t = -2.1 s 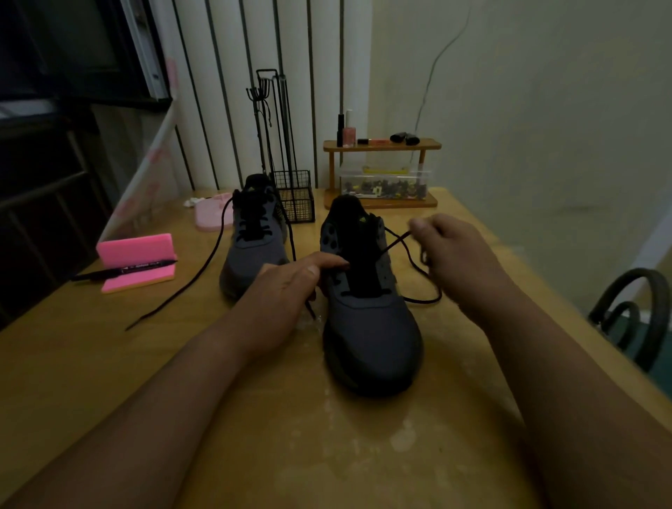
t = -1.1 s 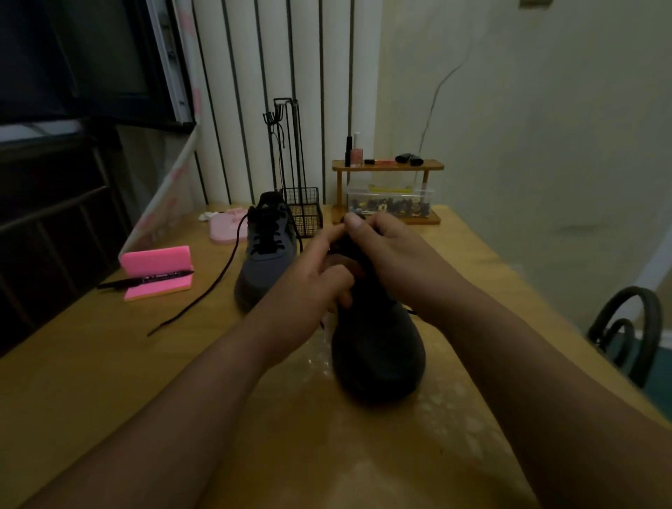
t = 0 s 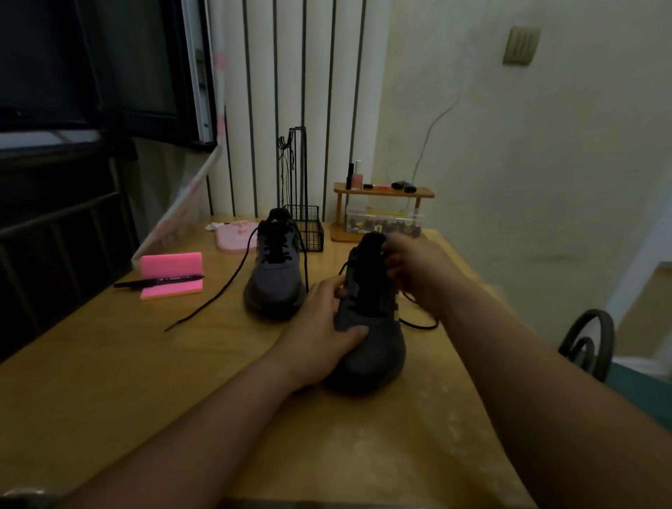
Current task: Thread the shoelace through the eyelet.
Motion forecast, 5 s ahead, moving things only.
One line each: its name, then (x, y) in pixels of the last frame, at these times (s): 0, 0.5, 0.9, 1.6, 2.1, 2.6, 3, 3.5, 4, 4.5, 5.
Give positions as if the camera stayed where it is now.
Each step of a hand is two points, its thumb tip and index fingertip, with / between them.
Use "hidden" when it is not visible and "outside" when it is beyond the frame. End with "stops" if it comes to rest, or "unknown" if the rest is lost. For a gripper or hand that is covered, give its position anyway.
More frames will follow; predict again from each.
dark gray sneaker: (370, 318) (371, 321) (373, 321) (373, 323) (385, 322) (385, 321) (371, 319) stops
black shoelace: (397, 275) (404, 233) (422, 259) (414, 239) (421, 304) (419, 289) (401, 298) (413, 340) (425, 350) (435, 362) (424, 361)
left hand: (366, 326)/(348, 274) (382, 259)/(385, 278) (364, 297)/(347, 320) (407, 263)/(393, 284) (382, 334)/(375, 340) (385, 268)/(386, 266) (363, 318)/(351, 338) (358, 277)/(367, 279) (374, 291)/(378, 290) (377, 292)/(379, 288) (379, 295)/(380, 294)
right hand: (381, 242)/(377, 251) (420, 183)/(400, 190) (446, 209)/(431, 210) (427, 190)/(409, 193) (433, 246)/(420, 252) (420, 206)/(398, 214) (447, 236)/(433, 237) (408, 276)/(399, 276) (395, 293)/(394, 295) (396, 297)/(394, 299) (384, 294)/(388, 292)

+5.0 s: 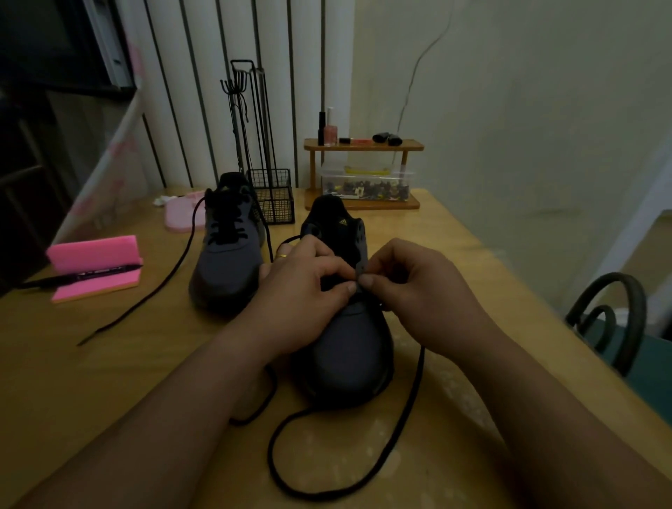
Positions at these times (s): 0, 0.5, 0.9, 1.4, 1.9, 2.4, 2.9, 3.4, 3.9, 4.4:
dark gray sneaker: (344, 313) (339, 305) (339, 304) (337, 316) (335, 302) (329, 301) (332, 312) (329, 304) stops
black shoelace: (420, 362) (385, 354) (387, 310) (361, 316) (377, 295) (303, 272) (352, 289) (304, 290) (323, 288) (318, 272)
left hand: (358, 278)/(359, 276) (288, 228)/(309, 235) (314, 233)/(323, 235) (349, 275)/(346, 276) (315, 247)/(313, 259) (234, 213)/(234, 221) (336, 277)/(318, 267) (288, 237)/(279, 252) (319, 278)/(301, 266) (309, 244)/(295, 257)
right hand: (364, 277)/(369, 275) (352, 281)/(366, 283) (433, 235)/(415, 213) (342, 301)/(361, 275) (384, 280)/(378, 258) (336, 290)/(367, 279) (343, 294)/(359, 284) (359, 299)/(359, 284) (369, 304)/(362, 290) (359, 304)/(363, 280)

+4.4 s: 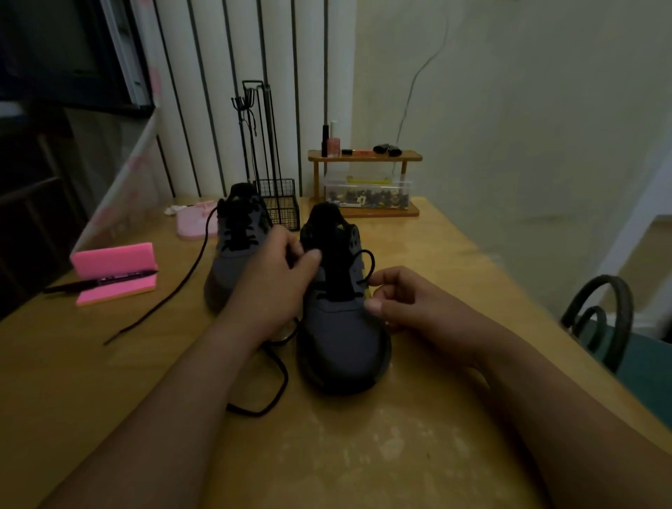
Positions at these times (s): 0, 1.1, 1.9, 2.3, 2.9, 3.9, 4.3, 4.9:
dark gray sneaker: (339, 304) (336, 306) (304, 343) (304, 343) (304, 343) (319, 309) (315, 305) (314, 304)
black shoelace: (326, 275) (290, 252) (258, 252) (267, 285) (277, 322) (293, 321) (290, 319) (297, 323)
left hand: (318, 249)/(305, 261) (267, 232)/(252, 250) (216, 194)/(234, 214) (280, 229)/(290, 243) (298, 226)/(326, 241) (297, 269)/(299, 276) (289, 266)/(290, 274) (295, 266)/(294, 277)
right hand: (364, 304)/(367, 283) (360, 317)/(363, 286) (325, 227)/(316, 278) (291, 184)/(269, 204) (289, 258)/(276, 275) (327, 277)/(325, 262) (325, 275)/(320, 270) (323, 274)/(320, 270)

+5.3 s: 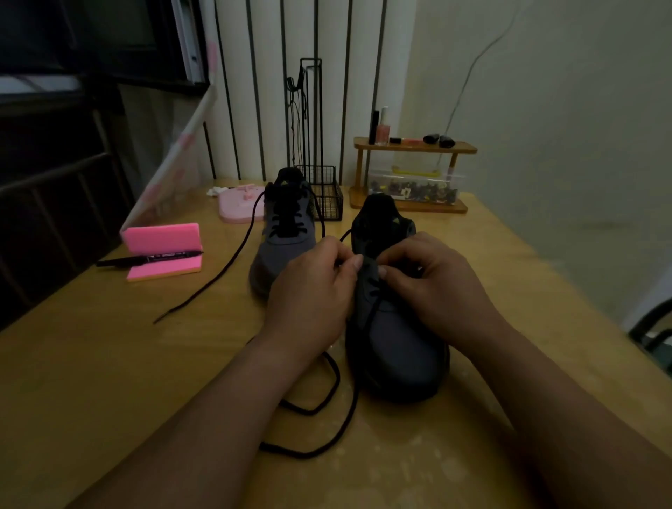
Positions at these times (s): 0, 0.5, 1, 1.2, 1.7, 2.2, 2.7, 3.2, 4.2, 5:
dark gray sneaker: (388, 306) (396, 308) (400, 305) (407, 309) (410, 300) (405, 303) (402, 302) (398, 301) stops
black shoelace: (370, 304) (377, 279) (428, 276) (385, 276) (443, 264) (421, 274) (427, 254) (428, 261) (388, 271) (384, 139)
left hand: (357, 257)/(353, 269) (388, 286)/(369, 256) (385, 281)/(368, 260) (406, 307)/(367, 252) (388, 307)/(340, 255) (399, 317)/(332, 243) (405, 312)/(336, 254) (401, 311)/(336, 258) (375, 305)/(383, 310) (361, 207)/(353, 195)
right hand: (381, 270)/(377, 265) (385, 264)/(383, 268) (474, 205)/(467, 224) (384, 273)/(387, 266) (516, 231)/(513, 243) (423, 271)/(432, 291) (428, 254)/(442, 246) (428, 246)/(434, 253) (381, 209)/(387, 197) (409, 131)/(395, 107)

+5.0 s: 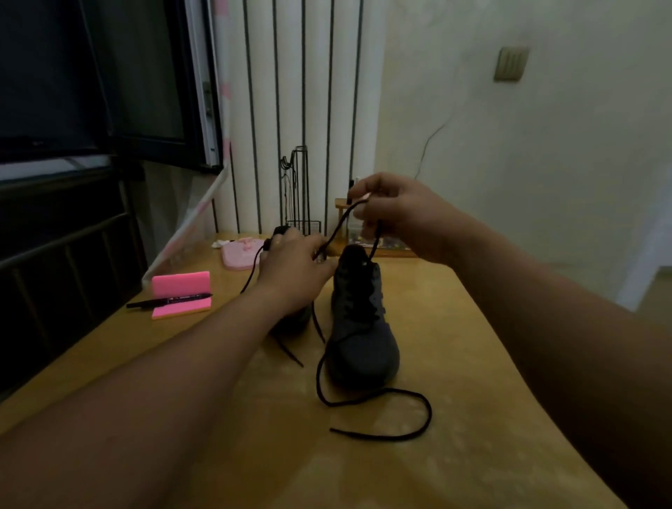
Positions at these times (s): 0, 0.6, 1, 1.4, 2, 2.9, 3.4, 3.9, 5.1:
black shoelace: (346, 215) (381, 306) (389, 313) (387, 312) (382, 308) (382, 311) (376, 307) (382, 311) (370, 300)
left hand: (335, 258)/(329, 249) (348, 250)/(344, 272) (382, 250)/(369, 280) (371, 250)/(369, 277) (373, 287)/(371, 300) (372, 294)/(374, 300) (370, 292)/(371, 289) (373, 296)/(374, 297) (355, 272)/(353, 274)
right hand: (358, 214)/(350, 199) (426, 286)/(424, 257) (393, 278)/(384, 272) (395, 269)/(387, 273) (388, 296)/(383, 297) (387, 292)/(390, 300) (380, 293)/(383, 302) (385, 293)/(383, 304) (392, 294)/(389, 291)

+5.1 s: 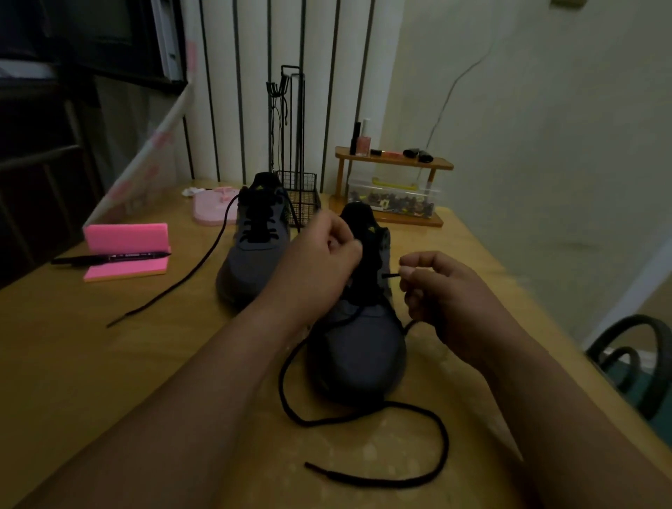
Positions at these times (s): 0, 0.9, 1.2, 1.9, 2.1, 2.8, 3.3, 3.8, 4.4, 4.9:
black shoelace: (373, 278) (331, 244) (373, 285) (330, 255) (375, 290) (358, 278) (351, 274) (362, 281) (377, 267) (386, 273)
left hand: (356, 239)/(353, 242) (267, 194)/(281, 195) (363, 273)/(359, 272) (300, 208)/(308, 219) (367, 268)/(338, 274) (362, 250)/(341, 252) (323, 218)/(313, 234) (380, 236)/(366, 251) (356, 216)/(352, 243) (379, 239)/(374, 263)
right hand: (403, 273)/(399, 268) (372, 278)/(375, 270) (404, 272)/(391, 256) (369, 275)/(369, 269) (404, 264)/(379, 255) (357, 308)/(378, 252) (360, 308)/(377, 254) (371, 251)/(371, 215) (402, 204)/(401, 230) (384, 226)/(373, 223)

